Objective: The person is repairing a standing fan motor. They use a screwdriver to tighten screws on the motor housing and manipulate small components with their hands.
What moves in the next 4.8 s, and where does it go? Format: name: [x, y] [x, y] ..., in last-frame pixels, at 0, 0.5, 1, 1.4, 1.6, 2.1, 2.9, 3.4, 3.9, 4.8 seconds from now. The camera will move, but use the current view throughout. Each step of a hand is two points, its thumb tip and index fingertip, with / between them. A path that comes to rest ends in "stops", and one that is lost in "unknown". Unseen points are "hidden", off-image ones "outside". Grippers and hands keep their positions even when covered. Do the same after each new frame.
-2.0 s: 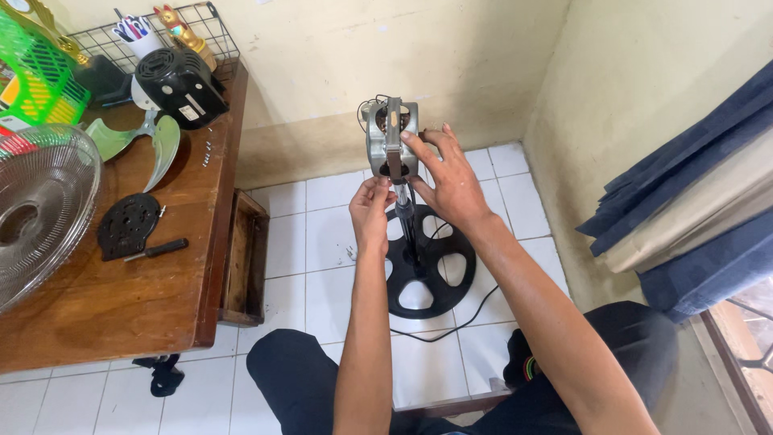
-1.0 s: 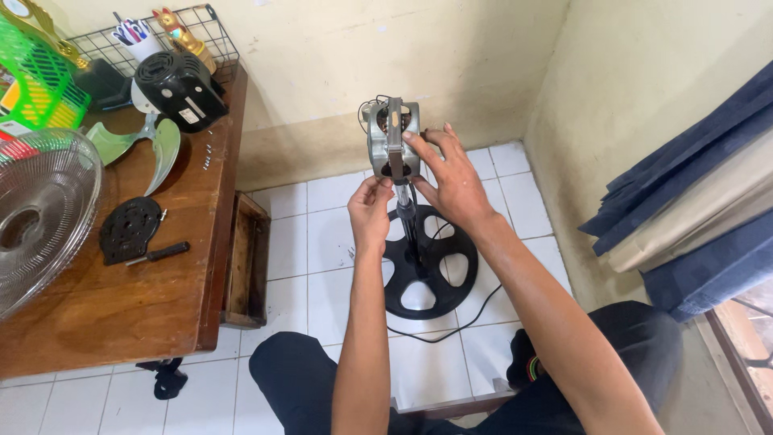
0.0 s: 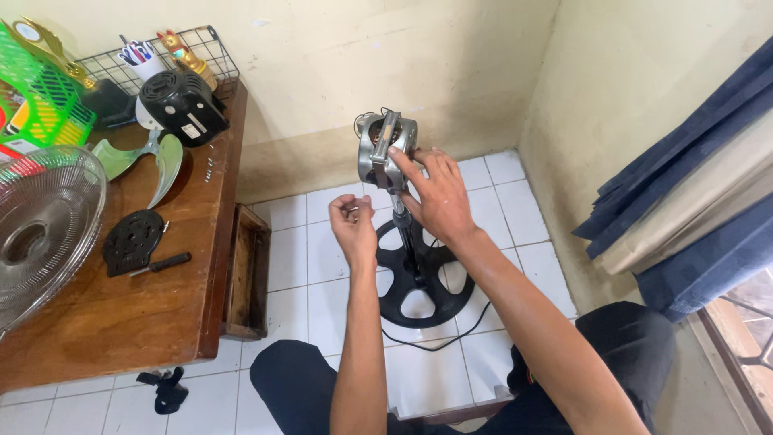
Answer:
black-handled screwdriver: [162, 265] [162, 265] [162, 265] [162, 265] [162, 265] [162, 265] [155, 265] [168, 264] [214, 234] [402, 251]
left hand: [367, 194]/[354, 191] [378, 155]/[364, 134] [376, 158]/[366, 134] [322, 215]/[309, 192] [274, 239]/[263, 221] [175, 268]/[163, 263] [174, 268]/[163, 265] [173, 270]/[162, 269] [158, 271]/[149, 271] [385, 218]/[388, 203]
right hand: [404, 195]/[393, 149] [409, 197]/[395, 173] [398, 205]/[397, 177] [398, 231]/[401, 209] [360, 251]/[359, 232] [231, 268]/[226, 255] [185, 267]/[175, 253] [192, 268]/[191, 259] [229, 241]/[230, 234] [401, 256]/[394, 248]

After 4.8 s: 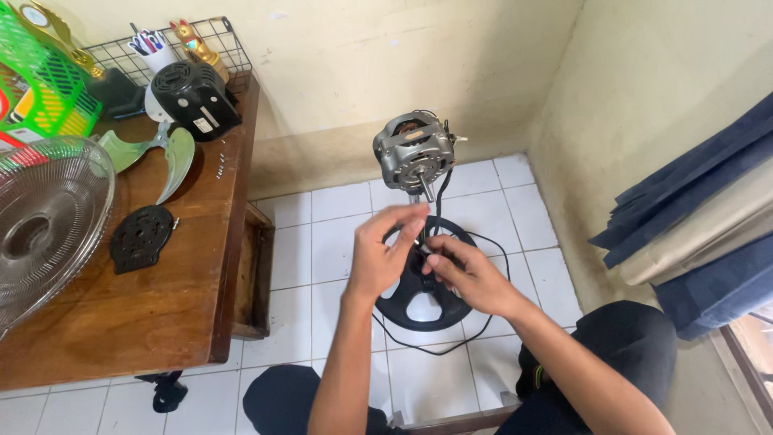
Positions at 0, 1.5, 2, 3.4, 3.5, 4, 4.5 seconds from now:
black-handled screwdriver: [432, 255] [483, 224] [464, 196] [461, 197] stops
left hand: [420, 221]/[422, 206] [429, 142]/[405, 127] [426, 151]/[415, 131] [420, 153]/[408, 133] stops
right hand: [431, 260]/[422, 251] [480, 228]/[485, 218] [459, 203]/[465, 192] [454, 199]/[459, 194] [453, 206]/[459, 193] [458, 203]/[457, 188] [447, 209]/[459, 194]

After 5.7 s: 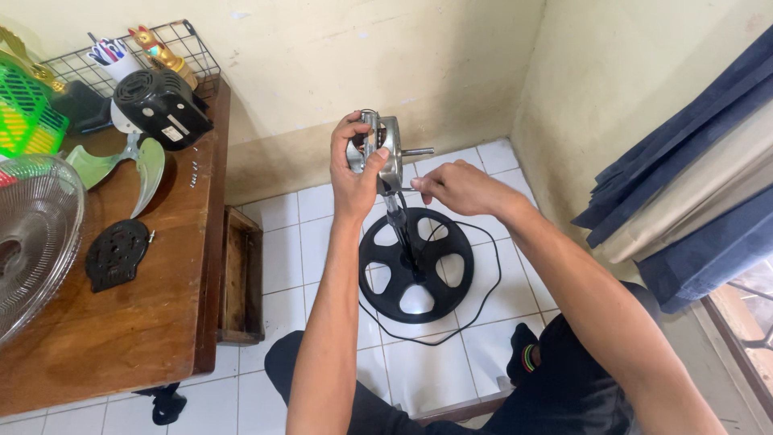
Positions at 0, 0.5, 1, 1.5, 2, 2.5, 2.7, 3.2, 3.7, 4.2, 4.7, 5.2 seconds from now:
right hand: [412, 183]/[426, 197] [410, 198]/[427, 190] [406, 193]/[416, 200] [424, 203]/[424, 191] [415, 205]/[425, 202] [415, 199]/[433, 187] [411, 195]/[435, 188] [407, 194]/[435, 200] [411, 196]/[433, 188] [406, 198]/[438, 206] [423, 204]/[434, 193] [415, 200]/[439, 200]

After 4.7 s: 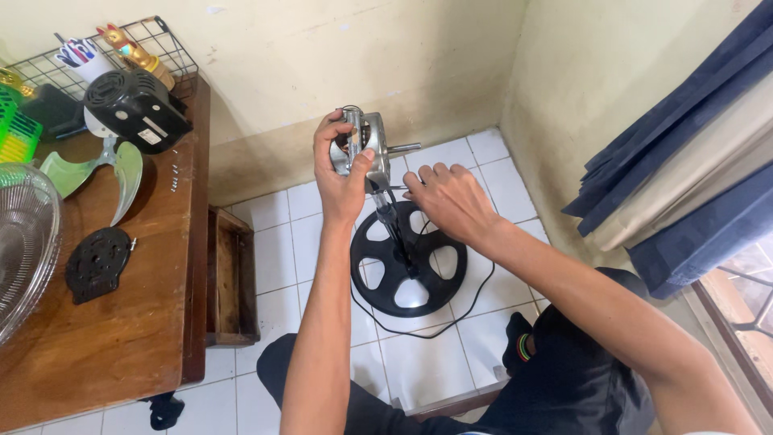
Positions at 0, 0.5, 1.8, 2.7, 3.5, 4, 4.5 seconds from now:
right hand: [409, 198]/[420, 187] [401, 194]/[426, 193] [413, 197]/[423, 187] [411, 177]/[422, 183] [408, 196]/[414, 184] [426, 185]/[427, 186] [410, 197]/[419, 177]

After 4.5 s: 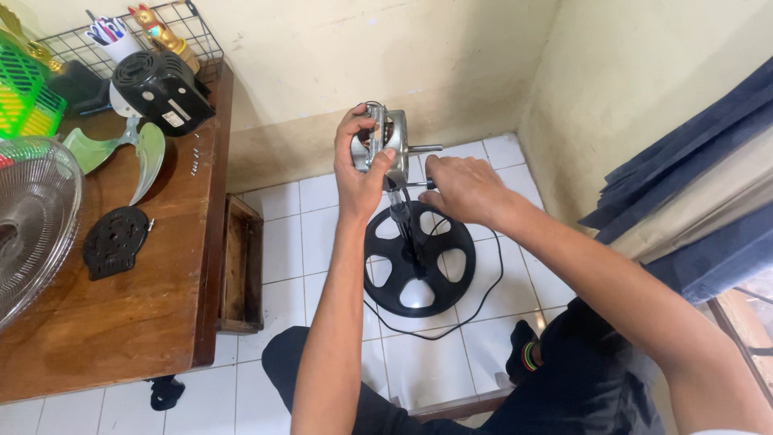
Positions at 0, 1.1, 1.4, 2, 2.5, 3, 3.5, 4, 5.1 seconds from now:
right hand: [429, 197]/[439, 177] [439, 198]/[441, 190] [436, 192]/[436, 183] [441, 187]/[442, 188] [428, 190]/[431, 174] [420, 189]/[438, 187] [422, 195]/[442, 198] [411, 197]/[440, 198] [408, 197]/[444, 201]

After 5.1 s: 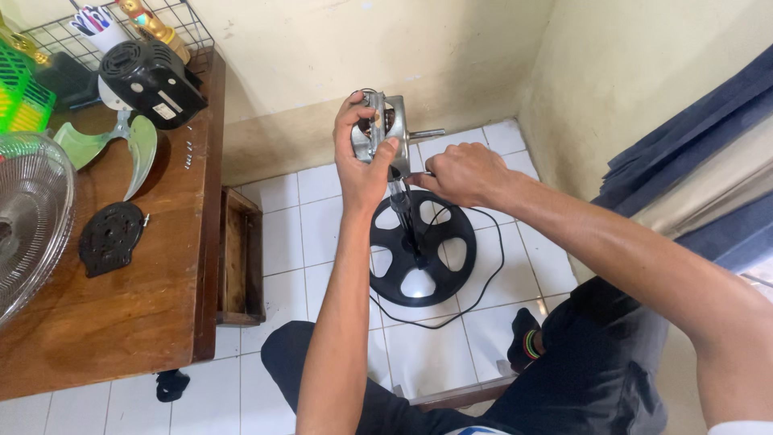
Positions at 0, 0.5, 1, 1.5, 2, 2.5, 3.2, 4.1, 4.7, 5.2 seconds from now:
silver metal fan motor: [380, 130] [384, 138] [384, 137] [382, 137] [392, 129] [395, 133] [386, 138] [395, 138] stops
black-handled screwdriver: [428, 175] [432, 186] [445, 104] [410, 127] [406, 133] [405, 96] [406, 126] [422, 144] [447, 178] [288, 224]
left hand: [392, 141]/[372, 113] [392, 145]/[375, 111] [384, 145]/[374, 106] [374, 140]/[366, 98] [361, 110]/[373, 91] [361, 122]/[370, 98] [365, 111]/[375, 94] [384, 117]/[374, 92] [358, 195]/[343, 168] [273, 222]/[262, 213]
right hand: [412, 183]/[449, 187] [410, 193]/[444, 203] [423, 126]/[424, 98] [398, 130]/[394, 104] [388, 138]/[401, 105] [389, 116]/[392, 85] [396, 127]/[399, 101] [404, 138]/[413, 111] [446, 203]/[439, 155] [295, 239]/[278, 202]

